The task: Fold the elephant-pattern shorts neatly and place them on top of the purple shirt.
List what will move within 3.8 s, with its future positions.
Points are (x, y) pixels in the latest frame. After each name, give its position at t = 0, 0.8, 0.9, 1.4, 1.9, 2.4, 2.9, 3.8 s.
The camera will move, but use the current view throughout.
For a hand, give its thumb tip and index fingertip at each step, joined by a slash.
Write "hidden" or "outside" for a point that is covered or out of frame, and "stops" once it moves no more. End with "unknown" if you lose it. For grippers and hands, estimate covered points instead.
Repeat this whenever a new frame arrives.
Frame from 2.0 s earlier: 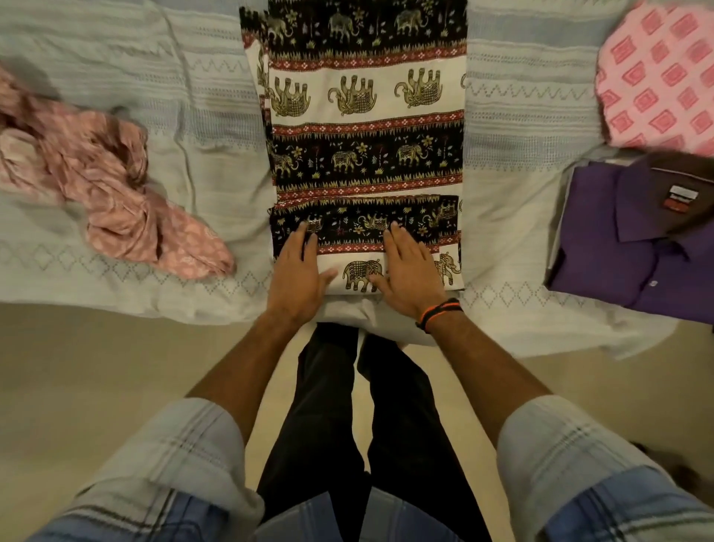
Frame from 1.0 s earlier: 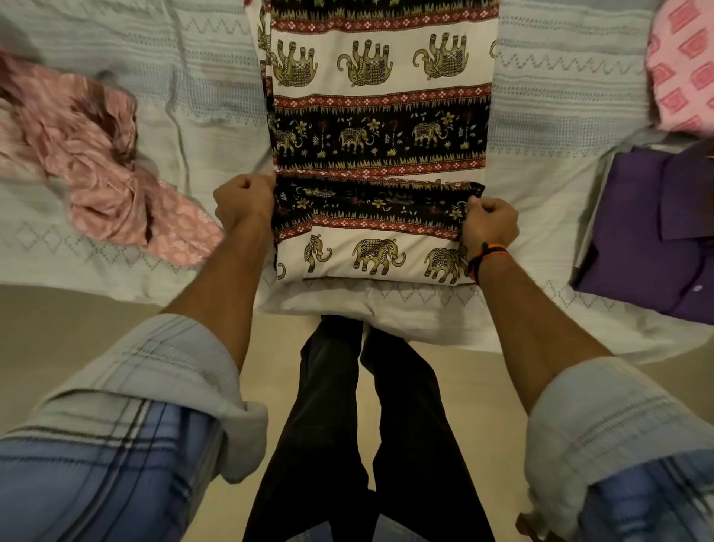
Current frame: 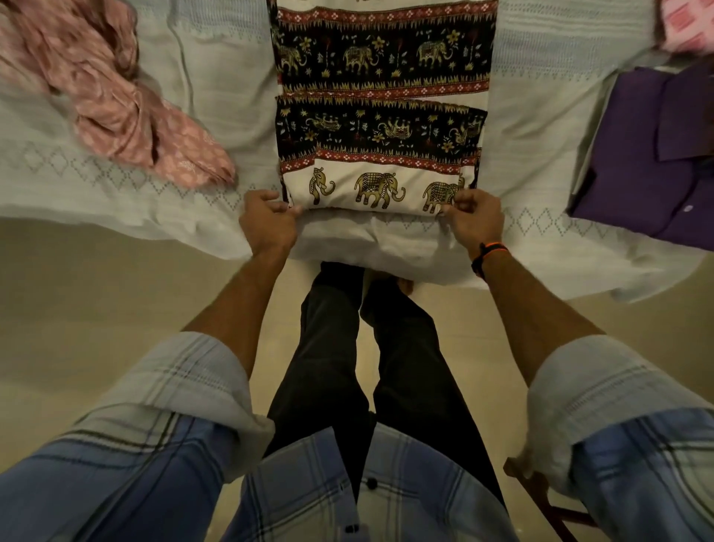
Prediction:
elephant-pattern shorts: (383, 89) (385, 99) (387, 100) (387, 100) (389, 86) (409, 149) (398, 111) (392, 93)
left hand: (302, 204)/(275, 197) (321, 218)/(321, 165) (347, 205)/(321, 149) (374, 237)/(351, 167) (318, 204)/(340, 157) (327, 261)/(337, 241) (305, 123)/(290, 110) (372, 175)/(330, 76)
right hand: (444, 204)/(454, 198) (398, 211)/(413, 161) (377, 205)/(402, 155) (393, 224)/(406, 160) (442, 184)/(429, 147) (474, 252)/(461, 238) (486, 119)/(488, 105) (392, 135)/(431, 68)

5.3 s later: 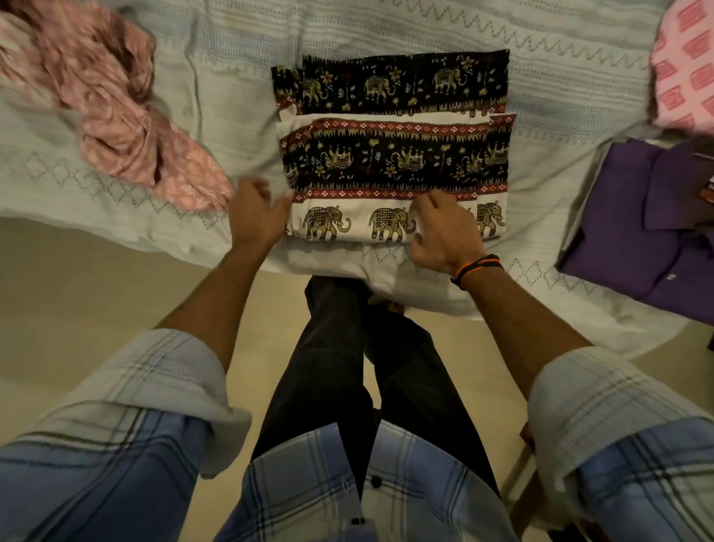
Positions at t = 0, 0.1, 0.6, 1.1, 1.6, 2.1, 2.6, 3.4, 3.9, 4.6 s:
elephant-pattern shorts: (396, 148) (396, 148) (395, 148) (392, 146) (395, 144) (396, 167) (380, 141) (390, 110) (389, 113) (405, 102)
left hand: (288, 192)/(269, 185) (301, 175)/(284, 154) (287, 128)/(279, 138) (376, 225)/(361, 173) (333, 218)/(349, 183) (321, 197)/(319, 163) (301, 101)/(273, 89) (382, 120)/(344, 73) (355, 108)/(295, 61) (359, 94)/(326, 88)
right hand: (418, 238)/(419, 213) (413, 219)/(421, 184) (392, 185)/(415, 135) (401, 240)/(412, 186) (450, 221)/(434, 195) (472, 188)/(460, 160) (472, 81)/(455, 56) (385, 120)/(419, 76) (421, 105)/(471, 70) (463, 92)/(477, 87)

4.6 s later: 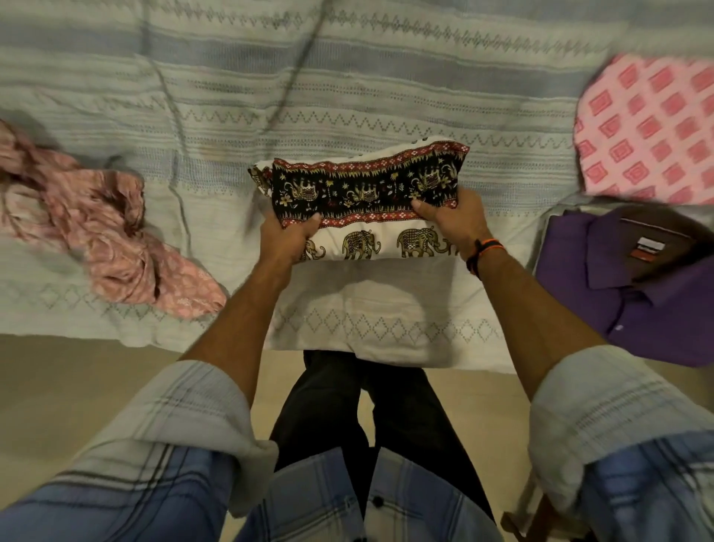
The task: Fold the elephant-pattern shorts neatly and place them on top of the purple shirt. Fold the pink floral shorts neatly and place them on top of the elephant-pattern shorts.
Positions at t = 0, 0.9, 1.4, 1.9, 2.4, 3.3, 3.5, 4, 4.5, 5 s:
elephant-pattern shorts: (366, 201) (595, 167) (614, 138) (613, 140) (617, 119) stops
left hand: (322, 215)/(294, 204) (622, 168)/(599, 150) (622, 139)/(591, 107) (645, 168)/(646, 135) (698, 196)/(655, 155) (235, 456)/(204, 421) (183, 448)/(159, 421) (84, 384)/(72, 368) (34, 264)/(39, 248) (50, 227)/(52, 212)
right hand: (411, 202)/(424, 190) outside outside outside outside (322, 410)/(322, 369) (252, 398)/(250, 361) (148, 327)/(152, 297) (78, 232)/(97, 208) (82, 206)/(97, 195)

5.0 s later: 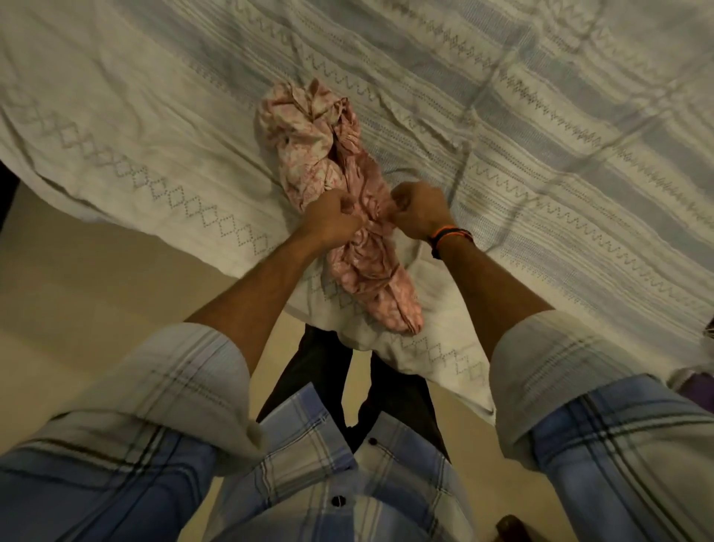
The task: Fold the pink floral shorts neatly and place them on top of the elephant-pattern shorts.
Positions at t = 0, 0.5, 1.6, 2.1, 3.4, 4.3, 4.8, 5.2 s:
pink floral shorts: (366, 229) (388, 247) outside outside hidden hidden outside outside
left hand: (360, 217)/(350, 198) (419, 232)/(432, 197) unknown
right hand: (387, 210)/(391, 201) (429, 227)/(424, 225) unknown

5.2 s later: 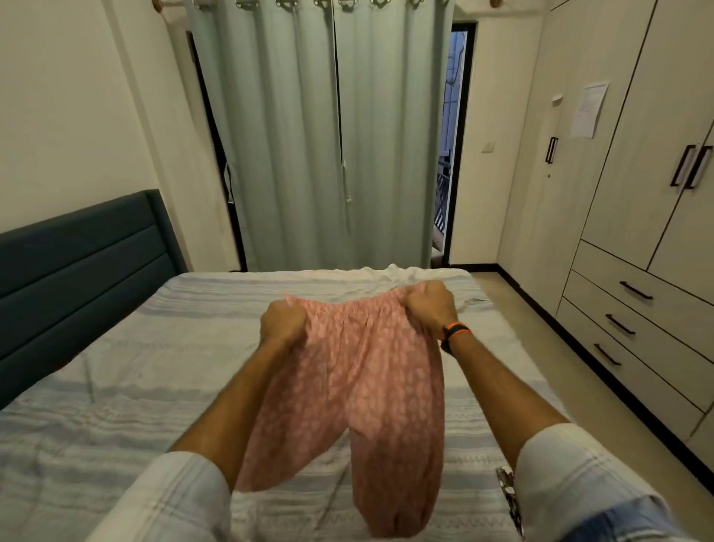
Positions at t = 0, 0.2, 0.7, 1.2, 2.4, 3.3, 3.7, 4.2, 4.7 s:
pink floral shorts: (357, 397) (361, 389) (353, 423) (351, 410) (355, 452) (359, 324) (366, 442) (371, 527) outside
left hand: (294, 313)/(298, 322) (322, 309)/(321, 318) (365, 332)/(372, 331) (353, 328)/(320, 309) (335, 387)/(326, 397) (337, 305)/(333, 306) (342, 486)/(336, 486) outside outside
right hand: (405, 302)/(404, 305) (373, 309)/(386, 317) (361, 318)/(361, 325) (368, 314)/(361, 305) (394, 378)/(402, 379) (389, 300)/(389, 297) (403, 472)/(412, 479) outside outside

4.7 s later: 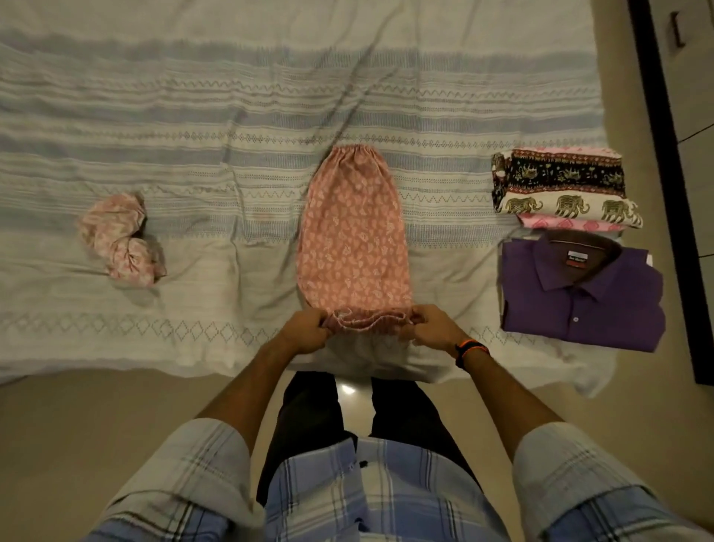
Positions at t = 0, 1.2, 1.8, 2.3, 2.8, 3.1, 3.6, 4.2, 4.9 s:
pink floral shorts: (354, 237) (350, 225) (353, 250) (354, 244) (354, 248) (354, 285) (354, 288) (353, 272) (349, 275)
left hand: (326, 332)/(326, 332) (327, 296)/(342, 278) (335, 286)/(330, 278) (335, 275)/(337, 246) (330, 278)/(339, 253) (335, 328)/(339, 295) (328, 278)/(314, 268) (320, 245)/(304, 231) (313, 274)/(291, 259)
right hand: (399, 336)/(406, 334) (397, 294)/(380, 281) (392, 281)/(390, 279) (373, 269)/(373, 254) (382, 280)/(368, 253) (373, 323)/(369, 294) (387, 279)/(396, 266) (392, 243)/(398, 233) (377, 271)/(402, 253)

